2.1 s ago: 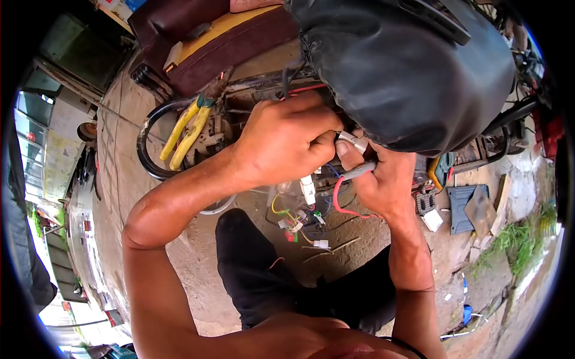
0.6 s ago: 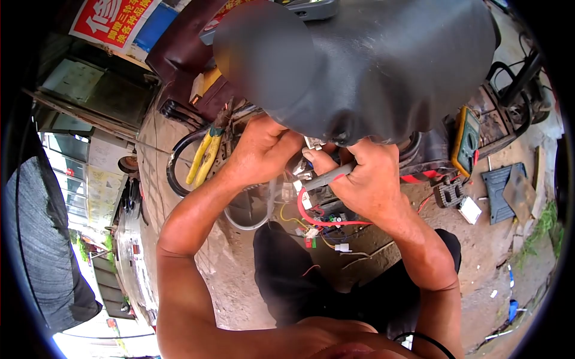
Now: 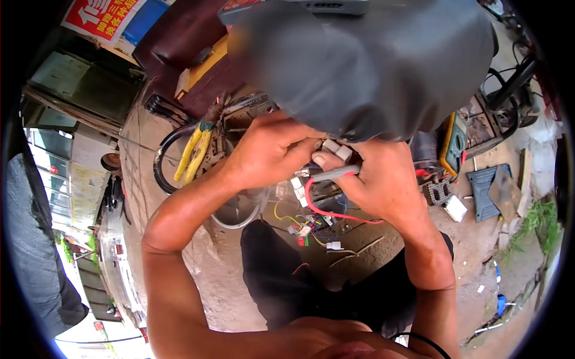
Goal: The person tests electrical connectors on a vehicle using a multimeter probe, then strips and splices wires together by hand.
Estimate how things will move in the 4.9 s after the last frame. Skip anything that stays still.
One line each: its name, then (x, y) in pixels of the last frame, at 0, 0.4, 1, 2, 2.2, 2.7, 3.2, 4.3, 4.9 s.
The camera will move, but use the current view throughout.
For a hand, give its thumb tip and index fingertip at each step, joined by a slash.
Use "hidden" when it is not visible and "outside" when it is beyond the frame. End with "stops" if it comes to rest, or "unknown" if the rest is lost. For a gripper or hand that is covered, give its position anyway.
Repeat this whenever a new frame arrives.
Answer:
grey multimeter probe with red tip and lead: (343, 171) (358, 171) (375, 170) (368, 170) (369, 169) (375, 167) (376, 165) (379, 166) (358, 190)
grey multimeter probe with black lead: (264, 197) (262, 189) (263, 170) (250, 173) (243, 170) (248, 170) (250, 168) stops
white plastic wire connector: (337, 149) (344, 146) (358, 147) (349, 146) (349, 146) (351, 143) (349, 142) (345, 139) (319, 151)
left hand: (309, 141)/(321, 132) (316, 140)/(320, 136) (301, 111)/(306, 109) (309, 130)/(315, 125) (310, 120)/(314, 132) (308, 126)/(320, 130) (303, 123)/(318, 130) (304, 129)/(314, 129) (305, 155)/(318, 140)
right hand: (327, 160)/(338, 147) (331, 151)/(339, 142) (348, 154)/(354, 152) (337, 154)/(345, 143) (338, 154)/(345, 143) (346, 153)/(349, 143) (342, 150)/(348, 139) (344, 151)/(349, 140) (324, 172)/(324, 148)

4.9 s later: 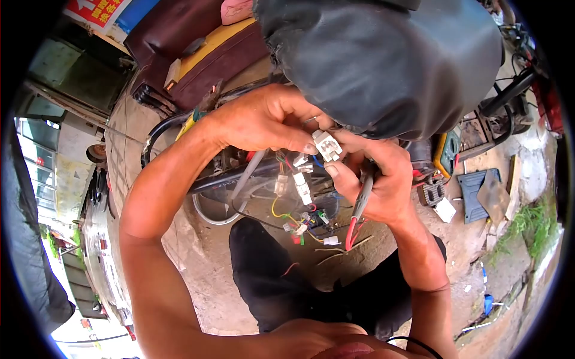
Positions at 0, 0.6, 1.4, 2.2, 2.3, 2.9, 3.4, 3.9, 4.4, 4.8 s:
grey multimeter probe with red tip and lead: (367, 188) (366, 202) (403, 204) (394, 208) (394, 207) (399, 205) (397, 199) (407, 177) (404, 174) (425, 181)
grey multimeter probe with black lead: (254, 162) (255, 171) (257, 176) (259, 180) (259, 180) (260, 181) (260, 184) (259, 182) (259, 181) (262, 173)
white plastic wire connector: (327, 146) (322, 154) (326, 157) (329, 158) (329, 158) (331, 162) (332, 161) (339, 154) (339, 154) (346, 142)
left hand: (312, 150)/(325, 135) (304, 151)/(324, 142) (306, 149)/(324, 141) (311, 148)/(329, 142) (311, 151)/(329, 143) (311, 154)/(331, 145) (315, 152)/(333, 145) (324, 160)/(332, 146) (325, 156)/(331, 143) (333, 149)/(333, 136)
right hand: (331, 168)/(334, 143) (337, 172)/(332, 142) (375, 186)/(377, 177) (369, 182)/(371, 171) (368, 181)/(369, 169) (363, 180)/(371, 173) (362, 174)/(369, 167) (370, 159)/(373, 163) (373, 153)/(367, 160) (392, 151)/(386, 135)

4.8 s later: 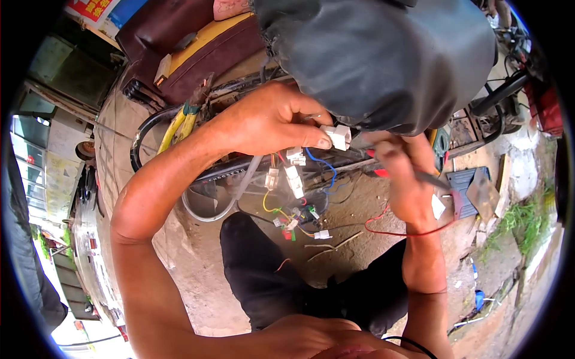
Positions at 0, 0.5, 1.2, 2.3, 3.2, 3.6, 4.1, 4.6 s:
grey multimeter probe with red tip and lead: (417, 175) (395, 153) (361, 156) (351, 170) (340, 183) (334, 186) (410, 211) (373, 205)
grey multimeter probe with black lead: (253, 166) (251, 161) (248, 180) (253, 177) (253, 155) (252, 160) (251, 158) (248, 163)
white plastic wire connector: (338, 136) (345, 129) (343, 126) (336, 136) (319, 138) (311, 145) (307, 143) (311, 146)
left hand: (325, 143)/(325, 130) (316, 122)/(317, 115) (320, 126)/(322, 118) (310, 120)/(329, 105) (310, 132)/(320, 124) (296, 140)/(316, 128) (303, 143)/(323, 123) (294, 148)/(325, 126)
right hand: (383, 145)/(378, 130) (361, 129)/(357, 137) (339, 135)/(344, 127) (323, 138)/(337, 136) (321, 154)/(332, 127) (319, 158)/(323, 130) (387, 183)/(374, 164) (339, 184)/(358, 170)

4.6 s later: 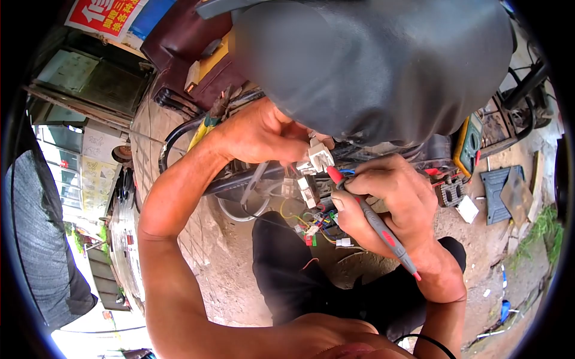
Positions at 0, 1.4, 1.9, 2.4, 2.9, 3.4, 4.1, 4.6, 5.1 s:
grey multimeter probe with red tip and lead: (374, 222) (368, 229) (373, 218) (382, 214) (403, 220) (364, 192) (409, 143) (397, 173) (385, 165)
white plastic wire connector: (319, 156) (326, 165) (328, 162) (332, 159) (337, 152) (346, 147) (330, 122) (351, 143) (346, 143)
left hand: (303, 158)/(332, 135) (310, 161)/(332, 150) (313, 159)/(333, 146) (318, 159)/(335, 142) (325, 156)/(338, 139) (331, 153)/(336, 133) (305, 127)/(325, 115) (320, 154)/(329, 141) (320, 141)/(331, 122)
right hand: (341, 197)/(357, 185) (341, 198)/(352, 186) (342, 191)/(352, 179) (346, 188)/(359, 180) (363, 181)/(378, 183) (343, 170)/(351, 138) (371, 139)/(367, 139) (357, 163)/(353, 150) (351, 155)/(350, 141)

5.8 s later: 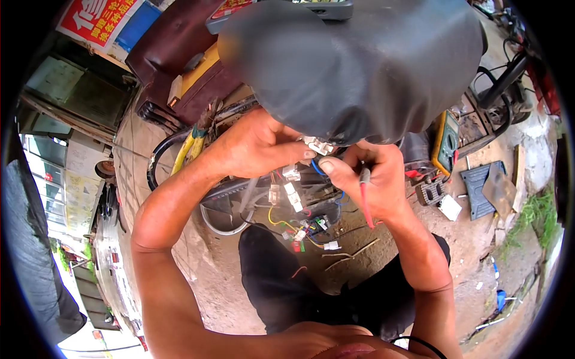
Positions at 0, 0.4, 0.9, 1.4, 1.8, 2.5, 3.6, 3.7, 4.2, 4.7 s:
grey multimeter probe with red tip and lead: (365, 175) (366, 178) (364, 175) (359, 181) (359, 181) (393, 194) (378, 194) (376, 194) (373, 197) (378, 190)
left hand: (309, 150)/(322, 137) (303, 149)/(309, 150) (299, 152)/(310, 154) (301, 162)/(310, 152) (302, 165)/(313, 153) (306, 159)/(320, 149) (311, 162)/(318, 150) stops
right hand: (327, 160)/(342, 168) (333, 162)/(337, 154) (328, 157)/(332, 139) (319, 164)/(334, 154) (320, 161)/(333, 155) (358, 169)/(356, 163) (339, 172)/(345, 158) stops

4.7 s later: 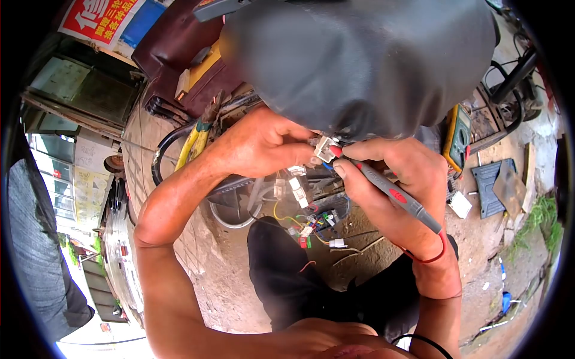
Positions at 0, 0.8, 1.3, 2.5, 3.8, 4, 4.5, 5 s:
grey multimeter probe with red tip and lead: (387, 188) (392, 184) (399, 179) (389, 178) (395, 169) (393, 166) (409, 179) (358, 177)
white plastic wire connector: (326, 150) (326, 148) (326, 147) (327, 148) (334, 147) (333, 145) (335, 142) (339, 145)
left hand: (316, 157)/(323, 142) (318, 152)/(331, 138) (318, 153)/(330, 141) (322, 159)/(333, 142) (320, 153)/(328, 146) (323, 154)/(333, 142) stops
right hand: (344, 167)/(350, 152) (357, 166)/(358, 150) (362, 165)/(363, 148) (352, 163)/(353, 149) (353, 159)/(356, 146) (351, 157)/(354, 143) (370, 158)/(372, 152) (328, 159)/(351, 149)

